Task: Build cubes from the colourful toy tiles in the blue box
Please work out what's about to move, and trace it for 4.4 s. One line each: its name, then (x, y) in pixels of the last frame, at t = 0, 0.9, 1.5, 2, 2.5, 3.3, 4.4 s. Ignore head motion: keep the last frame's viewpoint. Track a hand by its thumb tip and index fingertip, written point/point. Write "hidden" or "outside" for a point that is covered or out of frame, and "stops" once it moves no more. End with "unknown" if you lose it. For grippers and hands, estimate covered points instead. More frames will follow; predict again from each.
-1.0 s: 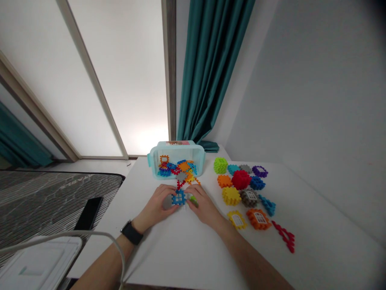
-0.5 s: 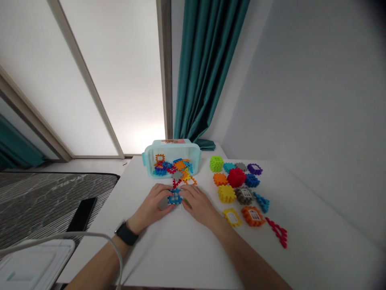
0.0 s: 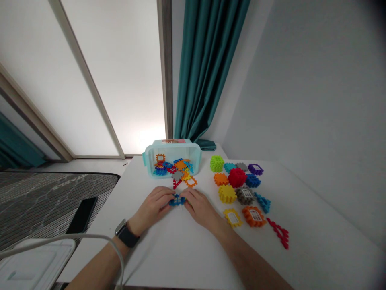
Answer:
blue square window tile: (177, 201) (178, 197) (184, 195) (190, 185) (183, 184) stops
left hand: (173, 204)/(177, 201) (176, 205)/(176, 191) (180, 208)/(181, 190) (180, 189)/(185, 181) (178, 194)/(179, 180) stops
right hand: (183, 202)/(179, 200) (182, 198)/(181, 190) (185, 194)/(189, 185) (192, 184)/(196, 183) (186, 183)/(186, 177) (191, 198)/(186, 184) (192, 193)/(187, 187)

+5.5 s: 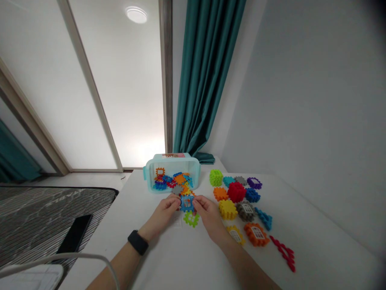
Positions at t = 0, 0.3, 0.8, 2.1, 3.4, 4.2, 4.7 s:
blue square window tile: (187, 203) (187, 203) (188, 204) (229, 206) (255, 192) stops
left hand: (181, 200)/(181, 210) (180, 201)/(181, 202) (180, 210)/(184, 200) (224, 216)/(223, 200) (254, 201)/(260, 191) (256, 199)/(257, 192) (250, 200)/(252, 191)
right hand: (192, 200)/(192, 206) (192, 202)/(191, 206) (190, 211)/(190, 198) (236, 215)/(231, 206) (260, 198)/(256, 181) (259, 199)/(255, 183) (265, 197)/(256, 184)

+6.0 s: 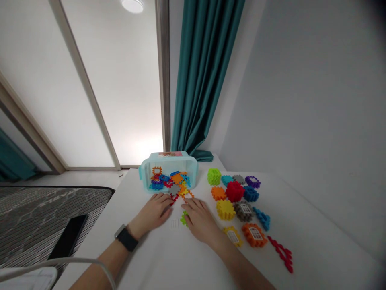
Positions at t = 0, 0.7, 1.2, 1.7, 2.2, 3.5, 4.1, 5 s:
red triangle tile: (174, 198) (173, 208) (176, 206) (179, 209) (179, 206) (180, 202) (180, 204) (176, 203)
left hand: (171, 210)/(175, 206) (172, 218)/(171, 210) (176, 218)/(172, 209) (177, 221)/(173, 217) (175, 217)/(174, 209) (169, 209)/(171, 206) (167, 207)/(172, 205) (174, 207)/(174, 208)
right hand: (187, 215)/(181, 209) (187, 219)/(180, 211) (189, 209)/(184, 194) (188, 209)/(181, 202) (189, 208)/(183, 202) (189, 206)/(185, 202) (189, 207)/(185, 205) (185, 206)/(184, 208)

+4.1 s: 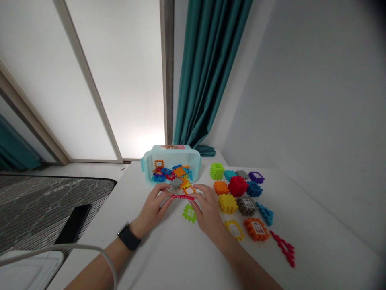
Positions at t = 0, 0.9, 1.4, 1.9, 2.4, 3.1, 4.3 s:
left hand: (170, 199)/(174, 197) (176, 199)/(176, 200) (176, 204)/(178, 205) (177, 208)/(177, 191) (171, 200)/(173, 197) (172, 205)/(176, 204) (180, 215)/(179, 189)

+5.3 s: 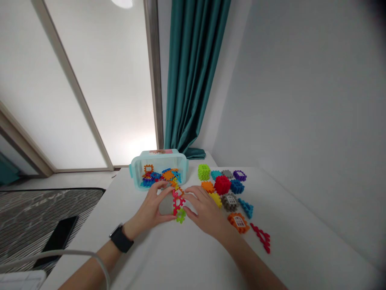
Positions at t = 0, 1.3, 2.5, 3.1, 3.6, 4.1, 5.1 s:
red triangle tile: (178, 201) (264, 237) (265, 238) (262, 236) stops
left hand: (176, 216)/(175, 189) (262, 238)/(262, 232) (263, 250)/(267, 243) (253, 233)/(254, 226) (201, 213)/(204, 204) (154, 203)/(159, 198) (133, 196)/(138, 196)
right hand: (185, 206)/(179, 199) (274, 242)/(267, 237) (268, 241)/(264, 237) (273, 233)/(261, 223) (228, 221)/(219, 211) (180, 220)/(173, 211) (145, 189)/(147, 177)

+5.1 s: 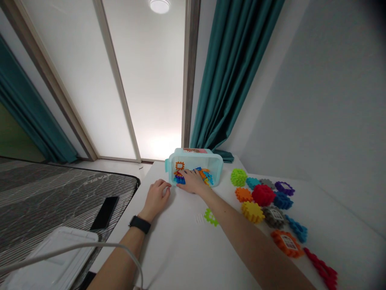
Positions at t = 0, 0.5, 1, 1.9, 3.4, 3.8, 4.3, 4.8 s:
orange tile with white window: hidden hidden (181, 197) (195, 206) (198, 199) stops
bunch of red, blue and orange tiles: (183, 176) (189, 192) (193, 198) stops
left hand: (168, 189)/(171, 189) (177, 197)/(180, 188) (181, 204)/(180, 200) (197, 214)/(199, 201) (191, 206)/(192, 194) (192, 208)/(191, 194) stops
right hand: (178, 185)/(179, 173) (191, 203)/(184, 189) (197, 216)/(191, 201) (200, 202)/(199, 198) (200, 200)/(201, 199) (198, 201)/(195, 203) (203, 201)/(201, 192) (204, 202)/(200, 191)

